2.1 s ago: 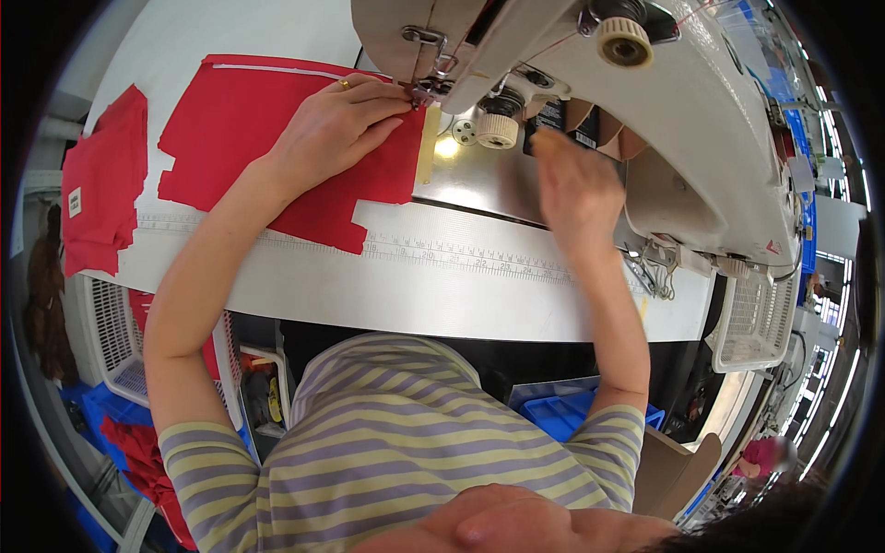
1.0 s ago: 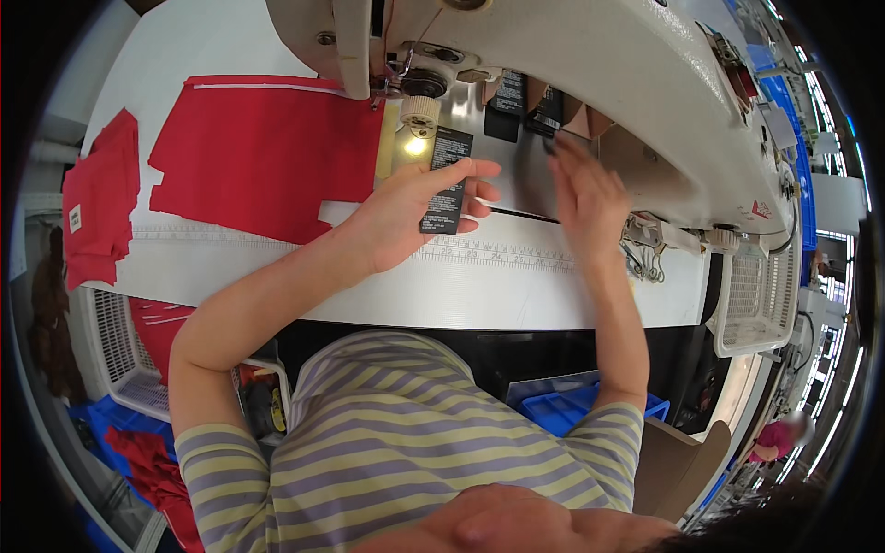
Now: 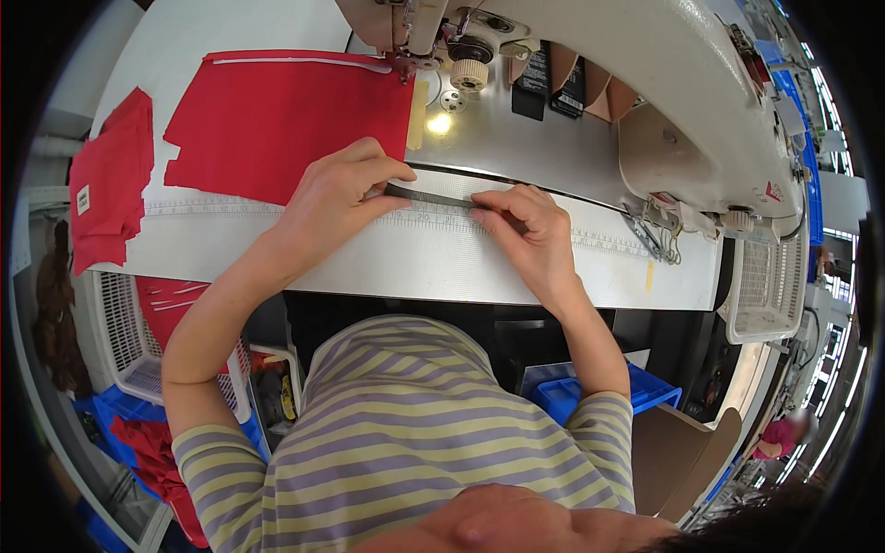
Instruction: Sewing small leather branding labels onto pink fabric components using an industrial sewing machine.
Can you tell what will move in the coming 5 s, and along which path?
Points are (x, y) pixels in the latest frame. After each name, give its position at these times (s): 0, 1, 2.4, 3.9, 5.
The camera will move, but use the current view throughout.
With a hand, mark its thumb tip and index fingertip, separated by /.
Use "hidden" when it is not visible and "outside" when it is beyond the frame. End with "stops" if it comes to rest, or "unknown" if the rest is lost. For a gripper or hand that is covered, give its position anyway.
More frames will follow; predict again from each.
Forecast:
black printed label: (433, 198) (374, 275) (374, 112) (358, 110) hidden
left hand: (398, 205)/(403, 177) (365, 276)/(359, 270) (374, 94)/(371, 91) (329, 24)/(328, 3) (372, 151)/(380, 111)
right hand: (479, 215)/(480, 202) (402, 163)/(403, 154) (415, 181)/(396, 152) (433, 149)/(414, 123) (438, 146)/(411, 119)

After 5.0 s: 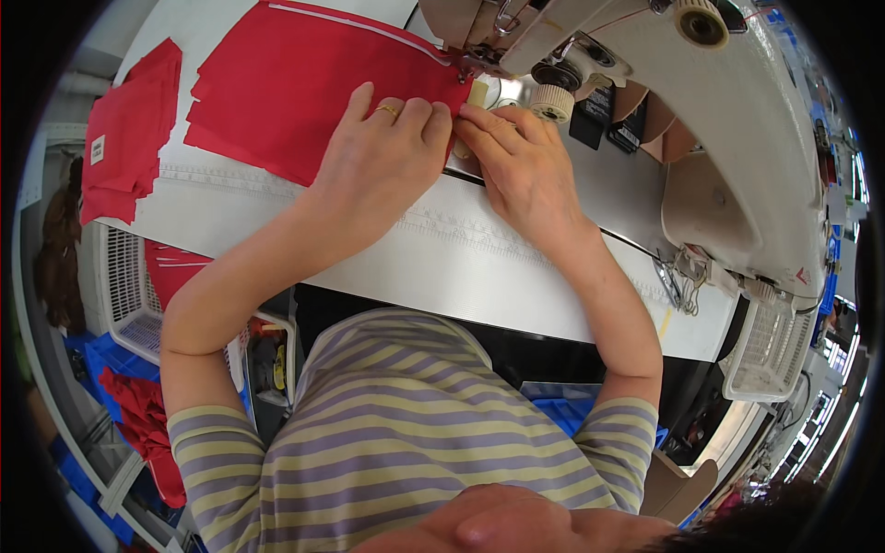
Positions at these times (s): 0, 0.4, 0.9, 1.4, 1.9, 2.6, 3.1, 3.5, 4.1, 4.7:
red fabric panels with white strip: (325, 94) (327, 93) (326, 93) (322, 96) (323, 97) (322, 90) (327, 44) (329, 26) (333, 183) (334, 193)
left hand: (415, 148)/(431, 107) (376, 137)/(390, 110) (391, 164)/(407, 153) (399, 169)/(415, 159) (399, 173)/(416, 161) (403, 166)/(420, 150) (432, 103)/(444, 93) (440, 81)/(448, 73) (338, 194)/(340, 156) (407, 149)/(413, 131)
right hand: (486, 155)/(463, 122) (485, 152)/(463, 122) (486, 158)/(464, 125) (485, 159)/(465, 125) (482, 154)/(468, 128) (479, 161)/(458, 134) (488, 136)/(467, 113) (495, 130)/(487, 104) (493, 137)/(485, 110) (470, 179)/(451, 140)

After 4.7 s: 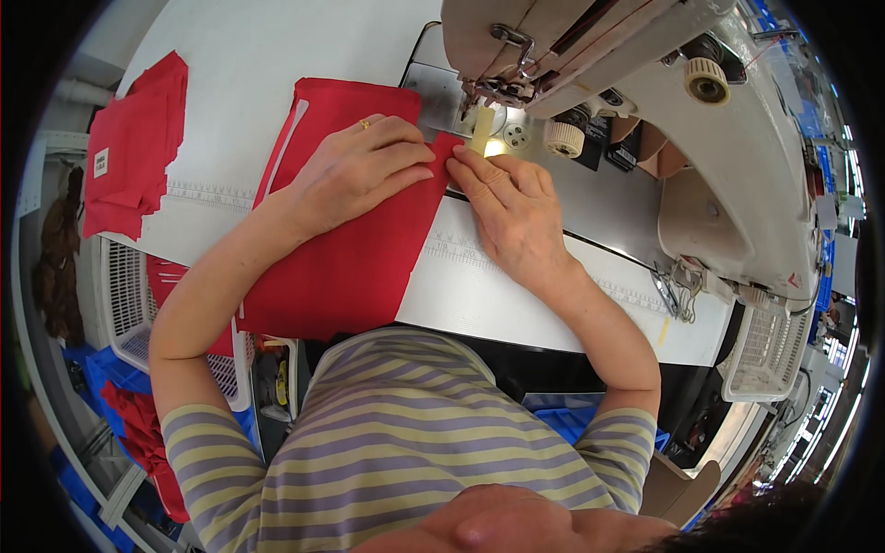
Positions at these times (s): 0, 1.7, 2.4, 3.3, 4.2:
red fabric panels with white strip: (346, 214) (369, 210) (368, 224) (371, 163) (383, 69)
left hand: (416, 171)/(422, 154) (373, 335)/(387, 329) (391, 343)/(409, 329) (384, 290)/(403, 273) (407, 165)/(438, 155)
right hand: (476, 199)/(459, 163) (414, 341)/(403, 345) (439, 351)/(431, 342) (439, 315)/(433, 298) (470, 190)/(461, 174)

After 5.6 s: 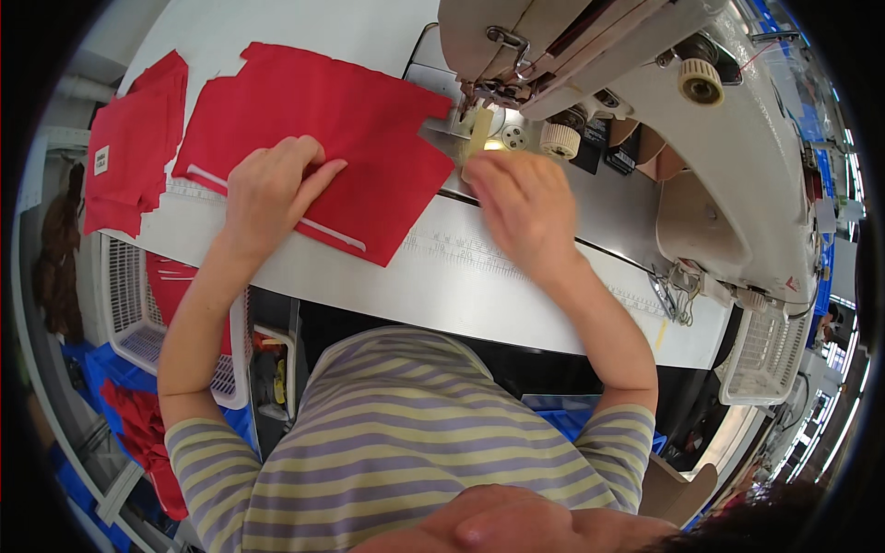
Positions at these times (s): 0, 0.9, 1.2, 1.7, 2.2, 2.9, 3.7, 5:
red fabric panels with white strip: (318, 145) (327, 132) (328, 129) (329, 124) (327, 126) (329, 129) (327, 131) (331, 107)
left hand: (335, 161)/(313, 156) (429, 134)/(447, 121) (429, 127)/(447, 116) (415, 194)/(421, 177) (417, 211)/(426, 191) (422, 212)/(440, 184) (403, 220)/(428, 207) (415, 188)/(435, 176)
right hand: (480, 182)/(477, 161) (478, 168)/(472, 137) (488, 159)/(474, 131) (476, 251)/(477, 209) (444, 215)/(416, 211) unknown

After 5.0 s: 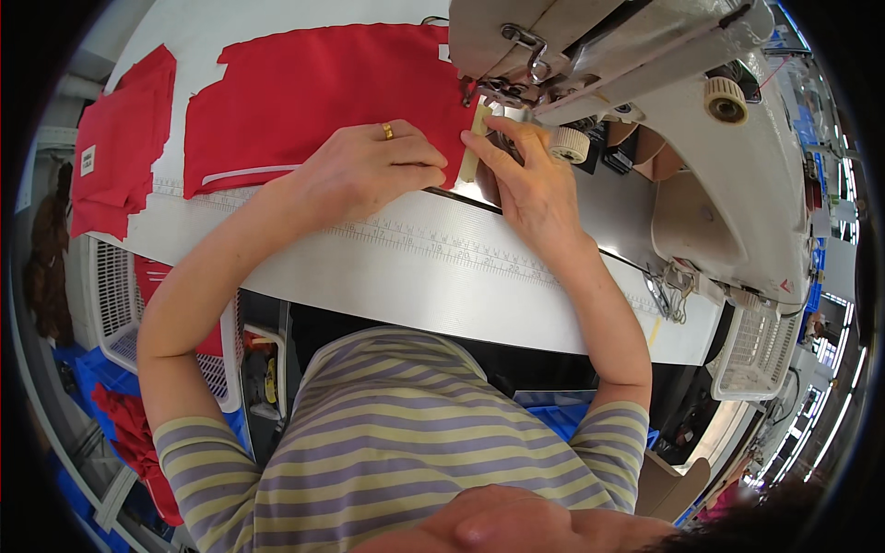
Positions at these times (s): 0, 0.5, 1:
red fabric panels with white strip: (325, 101) (329, 58) (330, 52)
left hand: (410, 185)/(431, 173) (435, 119)/(454, 108) (436, 105)/(457, 100)
right hand: (498, 162)/(469, 135) (496, 148)/(476, 122) (500, 135)/(483, 107)

